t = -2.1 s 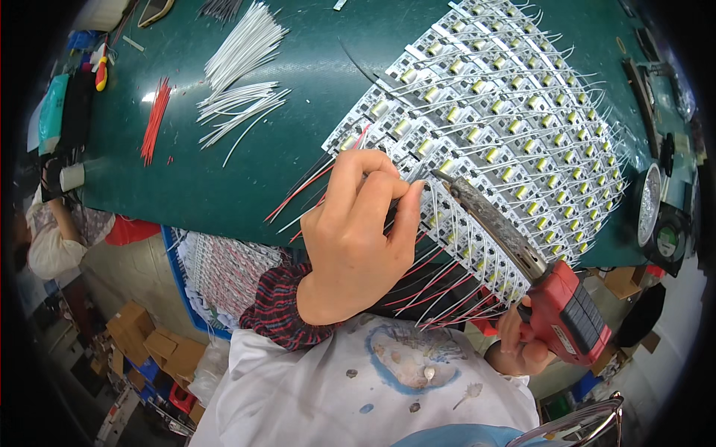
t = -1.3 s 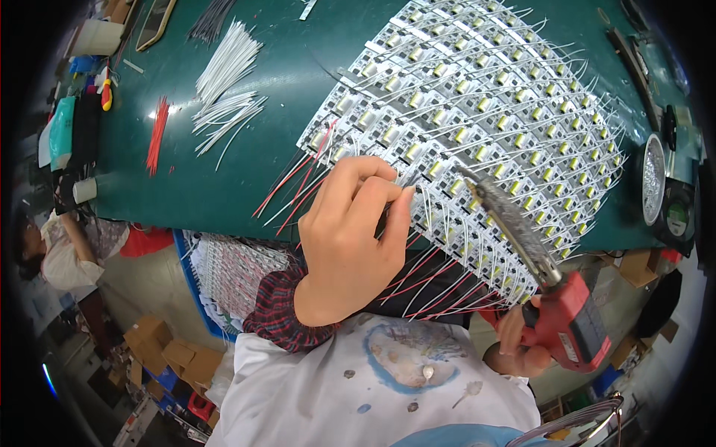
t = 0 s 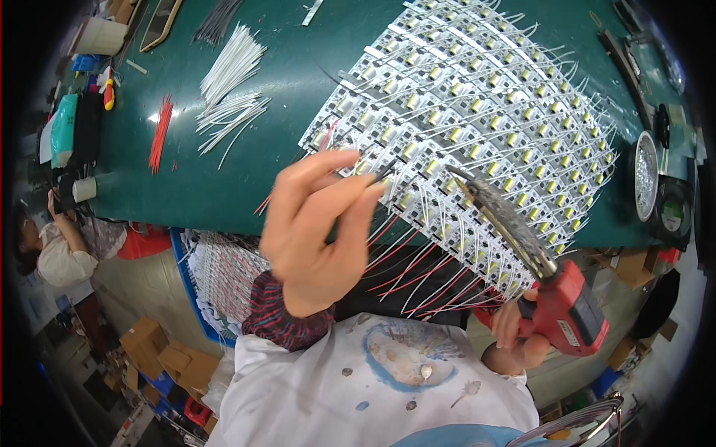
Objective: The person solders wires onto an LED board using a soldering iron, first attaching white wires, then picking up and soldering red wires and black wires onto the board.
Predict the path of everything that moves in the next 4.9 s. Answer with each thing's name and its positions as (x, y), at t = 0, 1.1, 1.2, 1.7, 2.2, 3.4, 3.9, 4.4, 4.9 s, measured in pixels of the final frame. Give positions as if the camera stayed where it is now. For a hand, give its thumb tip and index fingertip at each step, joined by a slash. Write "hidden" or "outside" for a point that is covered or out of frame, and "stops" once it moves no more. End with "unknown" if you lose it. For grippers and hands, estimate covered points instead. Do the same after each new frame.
red soldering gun: (550, 276) (527, 295) (535, 298) (543, 291) (560, 305) (565, 305) (543, 319) (546, 322) (550, 318)
small bunch of black wires: (378, 178) (423, 200) (425, 199) (416, 201) (444, 219) (419, 228) (459, 228) (458, 229) (426, 227)
left hand: (368, 190)/(365, 177) (417, 209)/(413, 214) (420, 209)/(416, 214) (417, 211)/(413, 213) (437, 228)/(439, 229) (426, 244)/(424, 243) (449, 234)/(453, 240) (447, 240)/(449, 238) (442, 244)/(445, 240)
right hand: (531, 348)/(528, 281) (514, 365)/(497, 343) (521, 383)/(523, 309) (529, 378)/(514, 302) (509, 350)/(498, 311) (545, 373)/(537, 310) (535, 366)/(525, 338) (527, 364)/(520, 352) (528, 376)/(518, 362)

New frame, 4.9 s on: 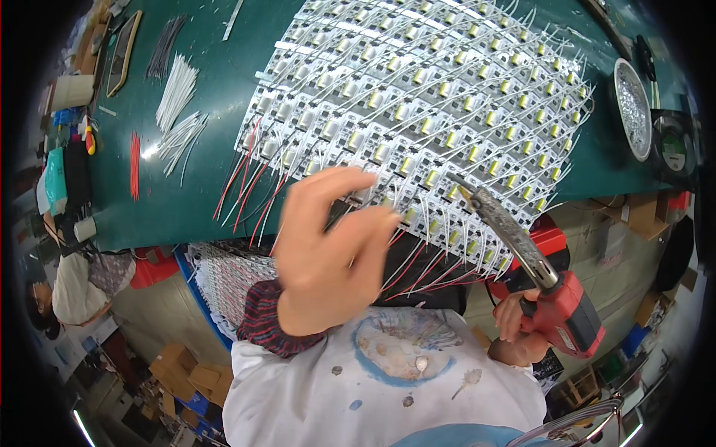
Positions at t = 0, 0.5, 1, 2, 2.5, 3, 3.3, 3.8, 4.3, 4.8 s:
red soldering gun: (550, 285) (561, 291) (533, 296) (563, 305) (542, 301) (563, 303) (572, 305) (546, 311) (553, 315) (572, 242)
small bunch of black wires: (364, 205) (427, 212) (429, 211) (449, 225) (450, 221) (432, 225) (408, 270) (466, 231) (460, 229) hidden
left hand: (388, 220)/(384, 214) (425, 220)/(416, 225) (423, 220)/(417, 227) (447, 229)/(435, 239) (445, 228)/(436, 241) (432, 235)/(436, 237) (405, 269)/(407, 276) (453, 237)/(461, 241) (446, 235)/(453, 240) (453, 246)/(457, 236)
right hand: (532, 353)/(519, 338) (551, 356)/(536, 280) (503, 332)/(508, 331) (546, 362)/(526, 332) (536, 361)/(532, 304) (543, 372)/(533, 323) (532, 366)/(518, 327) (534, 365)/(521, 345) (547, 349)/(537, 301) (530, 316)/(516, 234)

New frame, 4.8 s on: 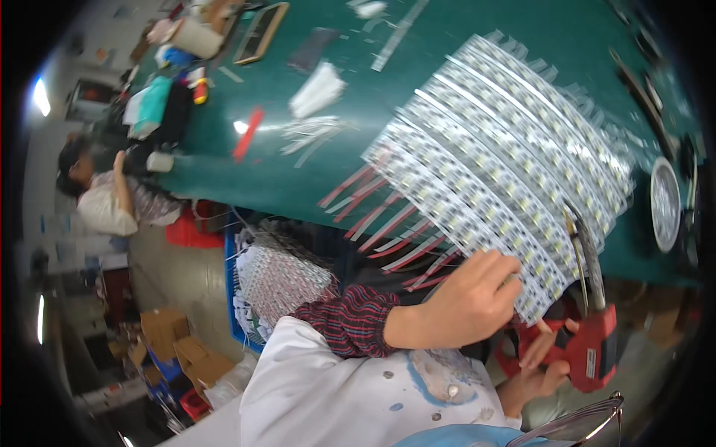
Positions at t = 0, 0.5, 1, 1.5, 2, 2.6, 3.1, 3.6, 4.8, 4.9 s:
red soldering gun: (595, 313) (585, 290) (591, 301) (592, 330) (557, 380) (549, 382) (553, 374) (558, 380) (587, 325) (586, 327)
single black wire: (378, 99) (378, 99) (389, 94) (483, 265) (509, 289) (510, 287) (510, 287) (511, 288) hidden hidden
left hand: (504, 298)/(510, 289) (352, 98)/(356, 86) (375, 102)/(377, 101) (473, 260)/(476, 257) (492, 286)/(494, 293) (492, 287)/(494, 294) (495, 292)/(490, 295) (497, 289)/(491, 294) (307, 42)/(305, 45) (304, 39)/(302, 40)
right hand: (550, 368)/(553, 302) (559, 354)/(565, 301) (563, 365)/(570, 312) (556, 390)/(562, 334) (534, 416)/(527, 390) (509, 411)/(511, 409) (527, 430)/(532, 376) (524, 430)/(527, 383) (568, 379)/(568, 337) (567, 382)/(566, 338)

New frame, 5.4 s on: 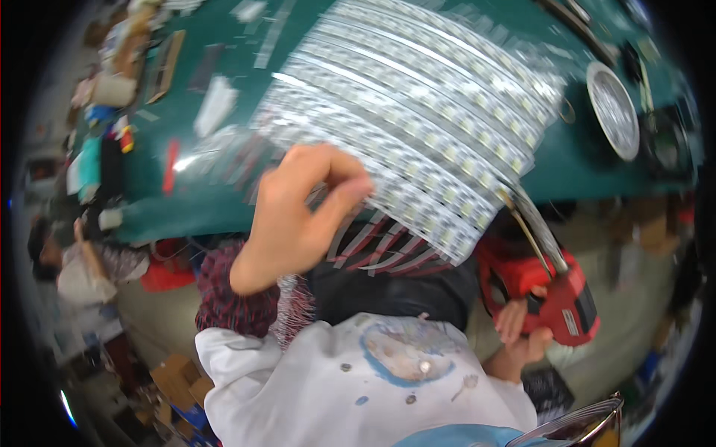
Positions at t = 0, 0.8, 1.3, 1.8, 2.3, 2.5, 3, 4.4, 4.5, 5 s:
red soldering gun: (562, 275) (538, 321) (548, 324) (548, 250) (566, 216) (594, 221) (576, 236) (450, 203) (457, 206) (456, 204)
white LED board panel: (414, 117) (414, 117) (414, 117) (414, 117) (422, 117) (435, 118) (437, 123) (426, 108) stops
single black wire: (369, 190) (460, 252) (460, 254) hidden hidden hidden hidden hidden hidden hidden
small bunch of white wires: hidden hidden hidden hidden (235, 93) (240, 93) (225, 97) (295, 169) (294, 170) hidden
left hand: (356, 185)/(350, 183) (444, 258)/(445, 254) (446, 258)/(449, 255) (445, 268)/(447, 256) (227, 101)/(222, 93) (232, 101)/(228, 96) (220, 107)/(215, 114) (303, 150)/(293, 161) (302, 151)/(291, 162) unknown
right hand: (548, 339)/(534, 281) (529, 373)/(519, 344) (531, 386)/(530, 321) (548, 324)/(518, 265) (563, 290)/(536, 245) (579, 286)/(571, 244) (557, 292)/(565, 238) (454, 316)/(435, 239) (459, 314)/(442, 250) (449, 321)/(432, 244)

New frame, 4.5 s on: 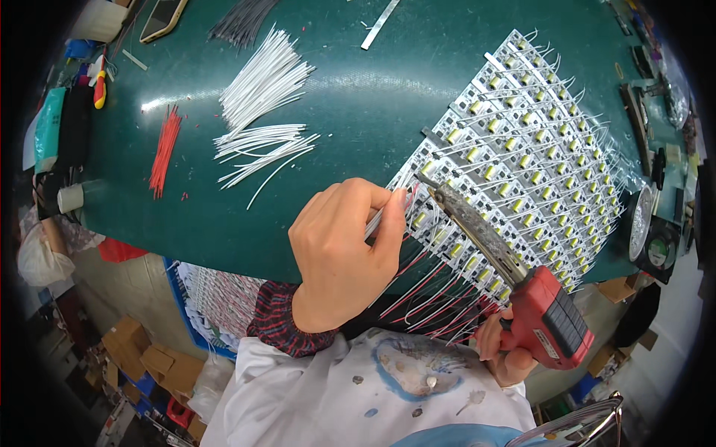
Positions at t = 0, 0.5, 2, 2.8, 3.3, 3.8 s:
red soldering gun: (521, 283) (527, 287) (531, 304) (538, 308) (543, 302) (542, 304)
small bunch of white wires: (377, 218) hidden (394, 238) (386, 233) (388, 226) (348, 239)
right hand: (514, 377)/(494, 314) (509, 384)/(495, 314) (494, 367)/(494, 364) (518, 394)/(511, 322) (518, 387)/(510, 317) (517, 384)/(511, 313)

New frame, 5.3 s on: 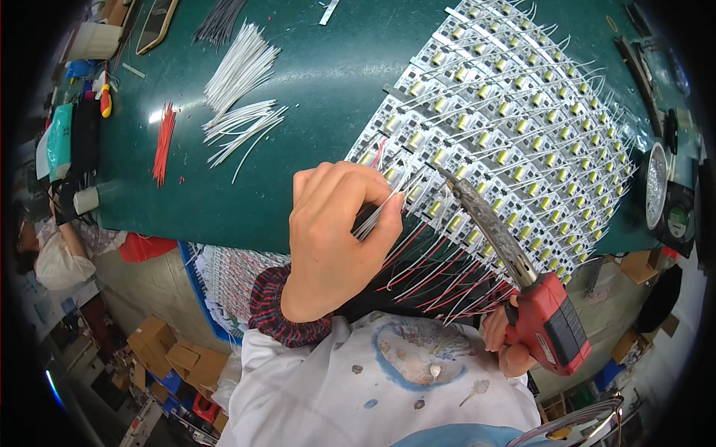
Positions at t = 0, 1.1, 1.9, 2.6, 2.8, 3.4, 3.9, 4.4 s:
red soldering gun: (530, 285) (534, 294) (535, 296) (546, 311) (532, 307) (531, 308) (533, 312) (545, 318)
small bunch of white wires: (376, 217) (407, 223) (405, 226) (424, 234) (426, 234) (431, 231) (433, 232) (442, 216)
left hand: (386, 198)/(378, 203) (428, 204)/(420, 216) (424, 205)/(416, 218) (439, 224)/(437, 225) (439, 217)/(434, 223) (439, 215)/(438, 222) (441, 215)/(436, 220) (434, 222)/(435, 220)
right hand: (495, 348)/(496, 343) (506, 368)/(500, 340) (499, 357)/(497, 350) (523, 393)/(518, 321) (507, 382)/(504, 331) (494, 365)/(497, 356) (494, 368)/(497, 356) (499, 358)/(506, 347)

